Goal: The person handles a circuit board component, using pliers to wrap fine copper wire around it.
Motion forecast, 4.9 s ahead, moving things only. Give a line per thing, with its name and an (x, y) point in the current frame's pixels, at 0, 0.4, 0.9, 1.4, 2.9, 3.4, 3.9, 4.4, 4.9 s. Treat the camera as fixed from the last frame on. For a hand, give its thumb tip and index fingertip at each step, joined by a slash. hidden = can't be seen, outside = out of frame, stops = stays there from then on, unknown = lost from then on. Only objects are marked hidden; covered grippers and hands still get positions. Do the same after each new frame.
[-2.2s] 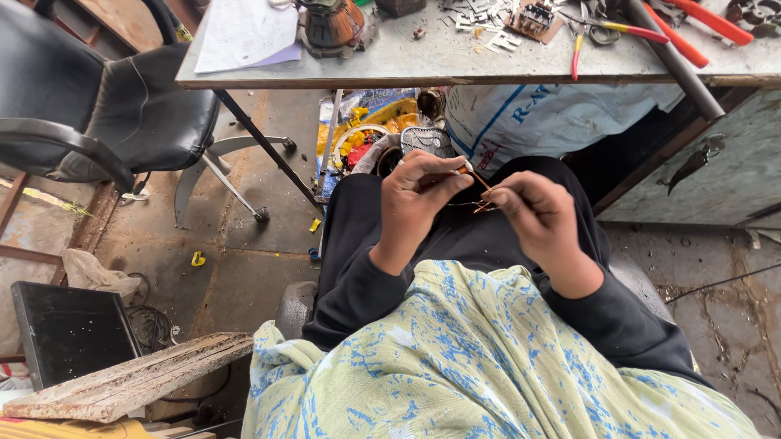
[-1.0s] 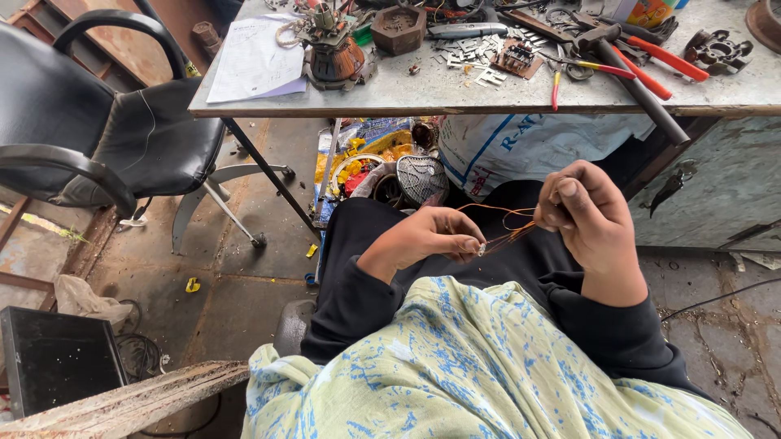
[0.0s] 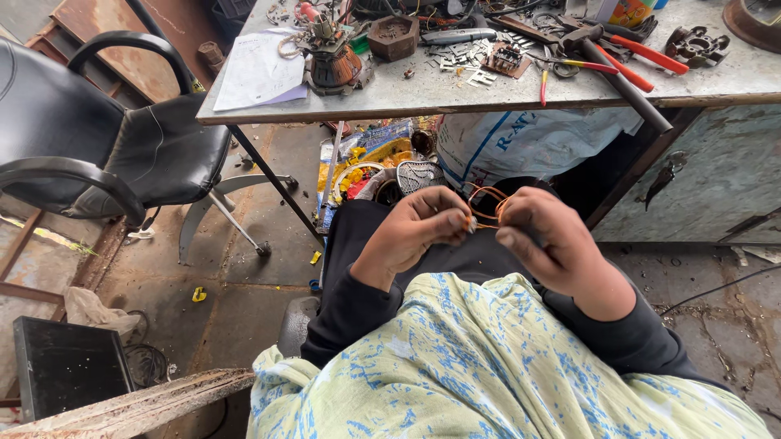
small white coil component: (470, 224) (474, 230) (452, 210) (444, 208) (441, 205) (439, 190) (443, 194) (381, 166) (379, 175)
fine copper wire: (491, 206) (486, 192) (481, 218) (480, 226) (484, 209) (510, 196) (562, 183) (604, 158) (537, 183)
left hand: (452, 213)/(461, 212) (462, 231)/(469, 217) (442, 209)/(446, 206) (430, 198)/(442, 202) (452, 201)/(455, 196) (429, 189)/(433, 177) (436, 202)/(438, 188) (370, 172)/(370, 159) (380, 180)/(378, 168)
right hand: (498, 236)/(509, 226) (483, 228)/(478, 209) (486, 232)/(495, 224) (501, 226)/(515, 211) (507, 218)/(506, 208) (545, 206)/(546, 198) (622, 173)/(634, 165) (671, 162)/(674, 159) (680, 157)/(699, 129)

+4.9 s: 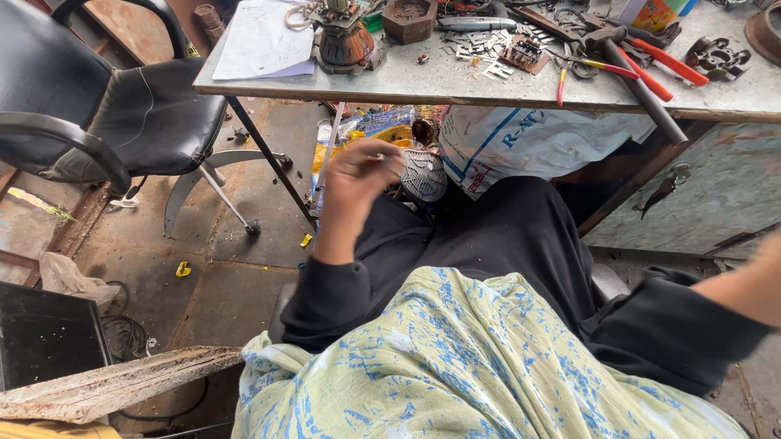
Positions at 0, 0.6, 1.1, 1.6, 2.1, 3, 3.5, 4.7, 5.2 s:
small white coil component: (398, 159) (475, 200) (374, 149) (429, 173) (471, 202) (433, 176) (453, 188) (458, 181) (473, 195)
fine copper wire: (563, 181) (489, 201) (626, 181) (541, 203) (466, 223) (562, 209) (477, 217) (531, 185) (553, 185)
left hand: (399, 165)/(397, 151) (467, 205)/(471, 191) (371, 155)/(367, 144) (427, 180)/(426, 171) (463, 205)/(467, 194) (432, 183)/(428, 170) (449, 197)/(450, 182) (457, 190)/(453, 176) (472, 204)/(475, 193)
right hand: (713, 166)/(739, 138) (499, 208)/(493, 200) (658, 146)/(646, 147) (610, 155)/(598, 129) (474, 212)/(467, 196) (611, 146)/(608, 142) (480, 201)/(468, 207) (558, 168)/(549, 168) (595, 158)/(583, 159)

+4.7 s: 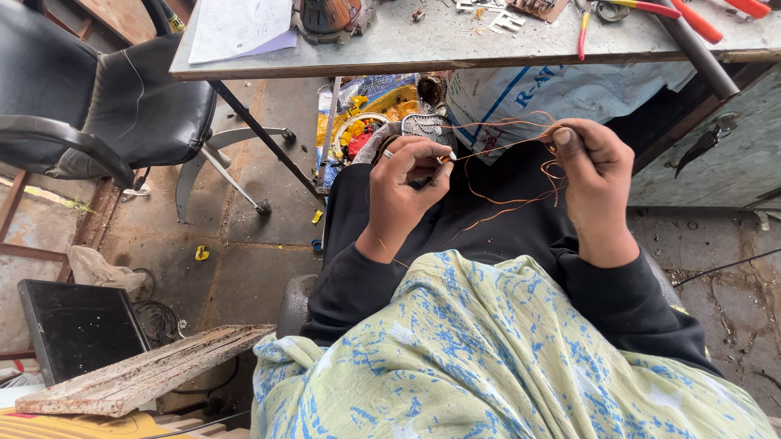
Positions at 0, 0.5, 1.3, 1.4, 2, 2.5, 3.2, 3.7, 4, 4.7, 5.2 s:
small white coil component: (449, 156) (465, 172) (348, 133) (385, 137) (427, 166) (463, 176) (476, 192) (450, 160) (473, 218) (428, 151) (451, 232)
fine copper wire: (531, 152) (555, 151) (661, 127) (611, 126) (491, 165) (498, 167) (537, 175) (514, 185) (560, 166) (528, 188) (484, 191)
left hand: (448, 166)/(443, 150) (465, 181)/(466, 171) (350, 137)/(350, 125) (381, 149)/(381, 134) (423, 176)/(426, 158) (455, 178)/(456, 168) (470, 195)/(472, 189) (439, 166)/(441, 155) (465, 215)/(466, 210) (423, 154)/(420, 153) (445, 231)/(447, 219)
right hand: (560, 131)/(550, 131) (603, 116)/(588, 119) (709, 96)/(698, 86) (639, 111)/(643, 76) (515, 157)/(501, 166) (549, 161)/(532, 176) (619, 133)/(599, 161) (582, 172)/(563, 181) (663, 141)/(631, 161) (602, 176)/(588, 194) (493, 219)/(488, 195)

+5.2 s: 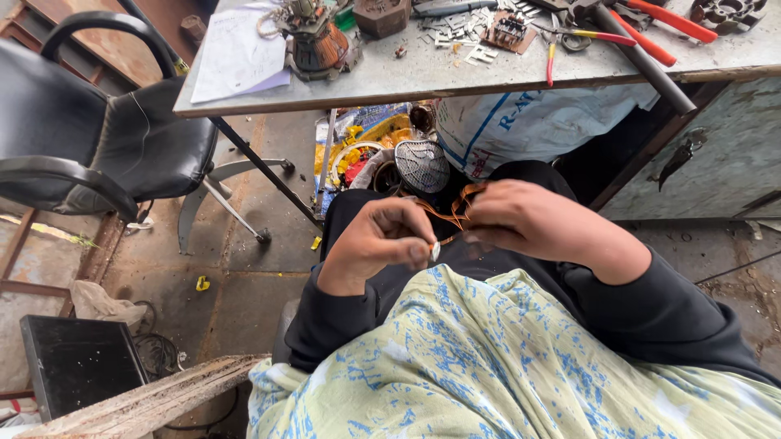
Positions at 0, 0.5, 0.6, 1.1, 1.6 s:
small white coil component: (434, 251) (413, 214) (448, 246) (461, 245) (463, 242)
fine copper wire: (464, 210) (482, 206) (510, 188) (519, 176) (511, 209)
left hand: (429, 250)/(431, 239) (410, 202)/(415, 204) (431, 226)/(433, 224) (448, 241)/(451, 237) (450, 237)/(450, 233)
right hand: (474, 236)/(468, 214) (505, 224)/(502, 215) (514, 203)/(514, 198) (543, 172)/(526, 180) (541, 220)/(538, 224)

